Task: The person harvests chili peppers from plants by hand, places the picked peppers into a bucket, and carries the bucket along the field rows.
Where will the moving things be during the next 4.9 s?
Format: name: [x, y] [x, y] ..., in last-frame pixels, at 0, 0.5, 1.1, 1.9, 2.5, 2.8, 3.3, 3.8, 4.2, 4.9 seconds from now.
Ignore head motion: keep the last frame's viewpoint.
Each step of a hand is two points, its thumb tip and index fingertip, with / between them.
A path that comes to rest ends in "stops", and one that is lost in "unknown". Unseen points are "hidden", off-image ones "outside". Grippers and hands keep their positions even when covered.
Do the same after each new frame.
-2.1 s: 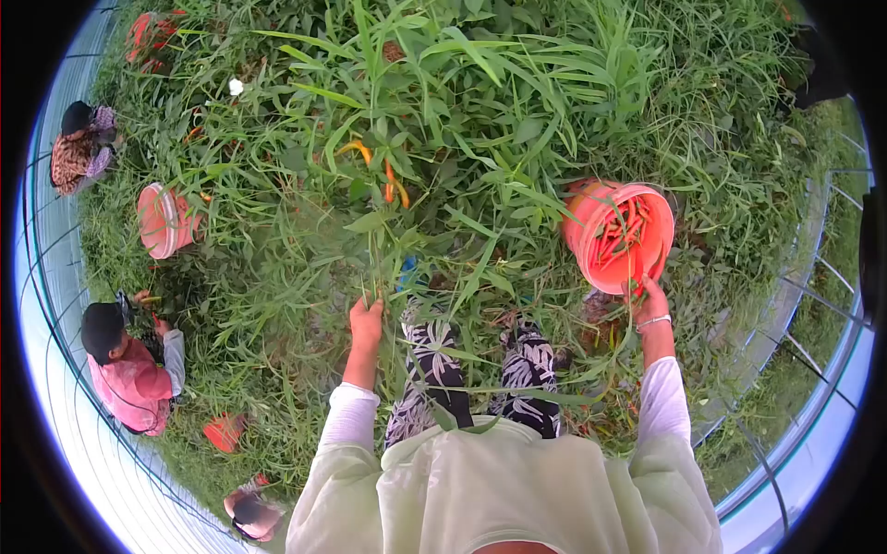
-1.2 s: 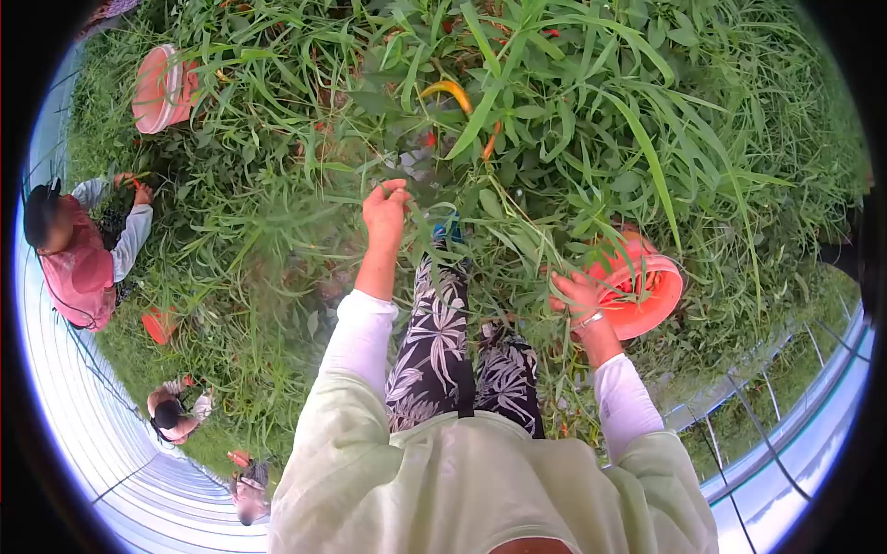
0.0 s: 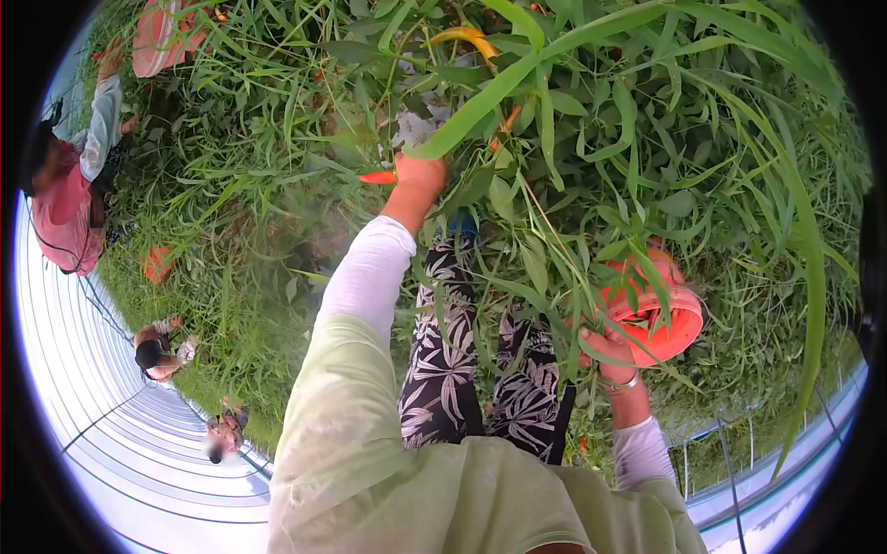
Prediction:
red chili pepper: [381, 177] [271, 165] [316, 145] [293, 198] [268, 277] [290, 323] [340, 157] [380, 149] [371, 333] [640, 505]
slender red chili pepper: hidden hidden hidden hidden hidden hidden [377, 89] [348, 104] [358, 189] hidden
left hand: [434, 163]/[432, 158] [244, 131]/[250, 130] [369, 116]/[380, 102] [386, 144]/[381, 138] [235, 192]/[245, 193] [309, 242]/[312, 237] [344, 102]/[342, 105] [345, 123]/[346, 116] [341, 255]/[337, 232] [656, 441]/[661, 431]
right hand: [583, 329]/[574, 315] [572, 325]/[563, 313] [574, 324]/[567, 314] [573, 326]/[565, 313] [569, 353]/[577, 319] [572, 361]/[572, 332] [554, 329]/[553, 312] [572, 340]/[569, 320] [575, 399]/[599, 362] [633, 433]/[642, 417]

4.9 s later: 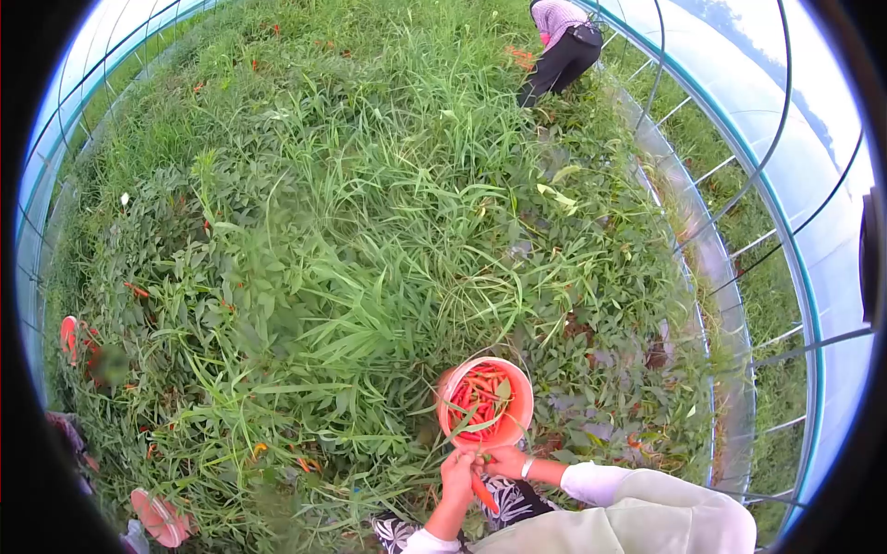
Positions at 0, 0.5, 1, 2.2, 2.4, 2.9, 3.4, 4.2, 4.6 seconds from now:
handful of red chili peppers: hidden hidden hidden [311, 374] [311, 374] [311, 374] [311, 374] [340, 405] hidden
left hand: [473, 455]/[474, 447] [454, 456]/[446, 449] [341, 351]/[322, 338] [347, 401]/[344, 397] [331, 399]/[324, 397] [311, 405]/[305, 407] [309, 411]/[305, 413] [302, 414]/[299, 413] [300, 422]/[295, 423]
right hand: [483, 466]/[475, 455] [529, 442]/[528, 431] [476, 446]/[468, 438] [464, 356]/[458, 351] [402, 355]/[396, 350] [363, 362]/[355, 357] [329, 379]/[321, 369] [329, 409]/[328, 406] [340, 385]/[336, 380]

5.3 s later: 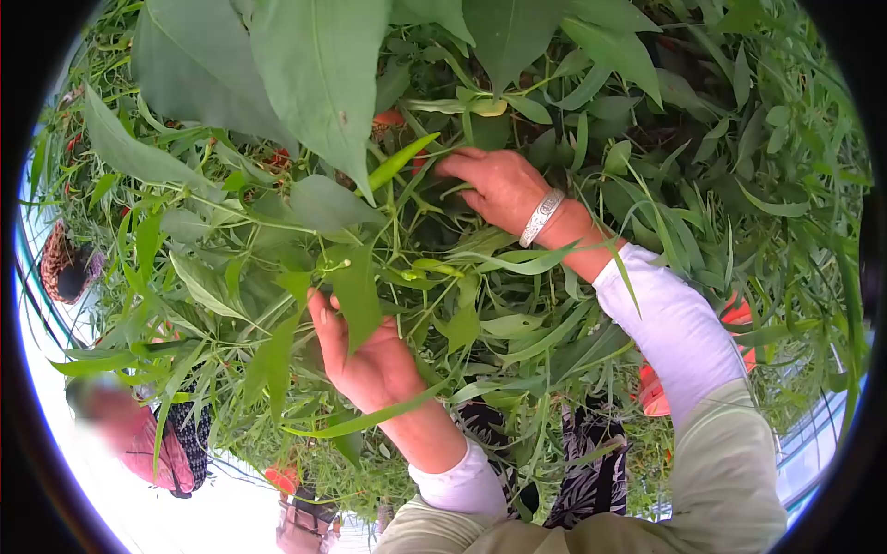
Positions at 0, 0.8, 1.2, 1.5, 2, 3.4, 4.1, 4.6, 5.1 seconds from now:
handful of red chili peppers: hidden [578, 203] [610, 221] [571, 227] [521, 86] [736, 382] hidden hidden hidden
left hand: [324, 318]/[313, 288] [348, 327]/[345, 297] [334, 329]/[335, 298] [335, 329]/[328, 292] [371, 318]/[368, 293] [540, 330]/[513, 278] [641, 337]/[650, 295] [634, 317]/[617, 257] [621, 301]/[588, 223]
right hand: [464, 197]/[440, 180] [493, 210]/[489, 201] [533, 263]/[536, 246] [566, 184]/[576, 172] [279, 27]/[249, 28] [730, 385]/[739, 365] [694, 274]/[690, 246] [633, 312]/[636, 291] [771, 158]/[777, 126]

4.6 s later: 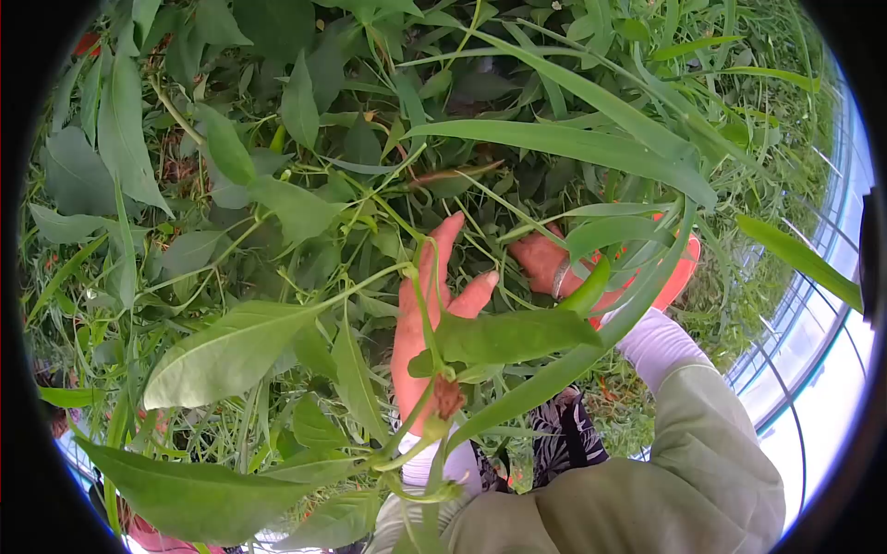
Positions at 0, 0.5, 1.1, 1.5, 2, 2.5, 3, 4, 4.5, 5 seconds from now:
left hand: [481, 277]/[440, 220] [470, 263]/[397, 198] [463, 256]/[426, 222] [264, 469]/[195, 297] [212, 273]/[165, 211] [318, 202]/[313, 175] [312, 209]/[307, 184] [316, 207]/[318, 195] unknown
right hand: [520, 266]/[516, 244] [627, 54]/[624, 19] [674, 122]/[674, 76] unknown

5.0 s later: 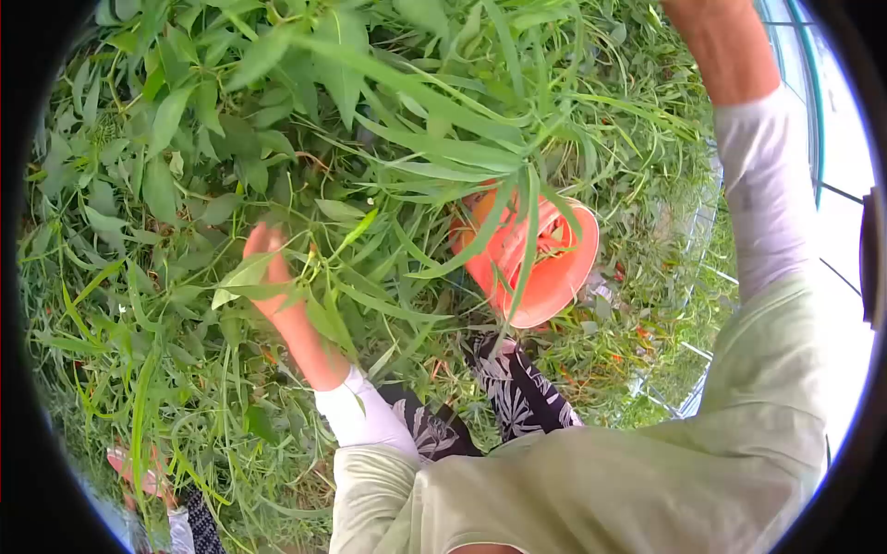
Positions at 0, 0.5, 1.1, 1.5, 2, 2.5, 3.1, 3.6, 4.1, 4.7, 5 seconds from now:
orange plastic bucket: [527, 252] [527, 252] [535, 248] [553, 247] [615, 286] [657, 350] [641, 362] [626, 355] [633, 345] [644, 350] [623, 333]

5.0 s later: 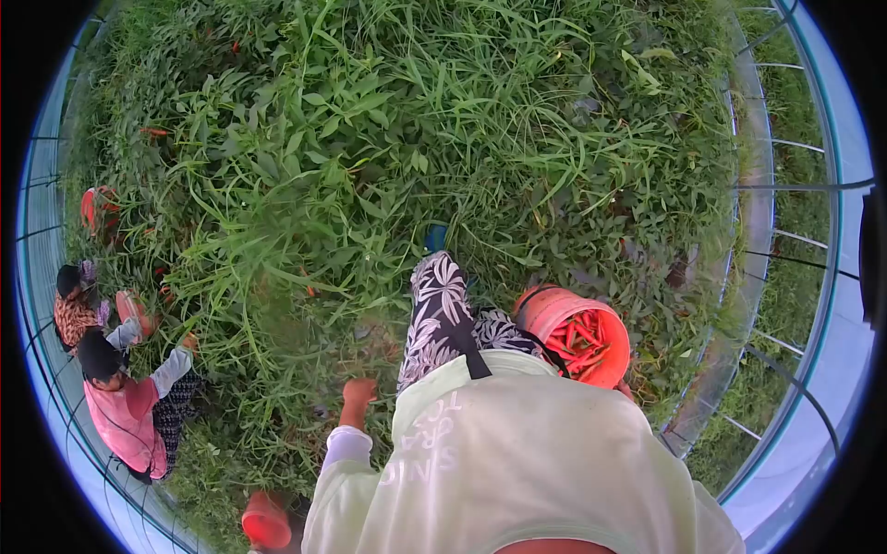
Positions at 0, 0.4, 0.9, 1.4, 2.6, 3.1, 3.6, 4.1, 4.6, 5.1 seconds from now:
orange plastic bucket: [575, 337] [567, 313] [604, 229] [633, 149] outside outside outside outside outside outside
left hand: [373, 387]/[371, 389] [328, 372]/[331, 377] [299, 332]/[300, 335] [332, 203]/[334, 205] [431, 183]/[433, 188] [431, 155]/[432, 161] [527, 157]/[524, 167] [517, 89]/[514, 101] [501, 79]/[498, 92] [496, 71]/[494, 83]
right hand: [618, 376]/[616, 388] [626, 345]/[623, 361] [677, 280]/[675, 296] [691, 173]/[696, 184] outside outside outside outside outside outside

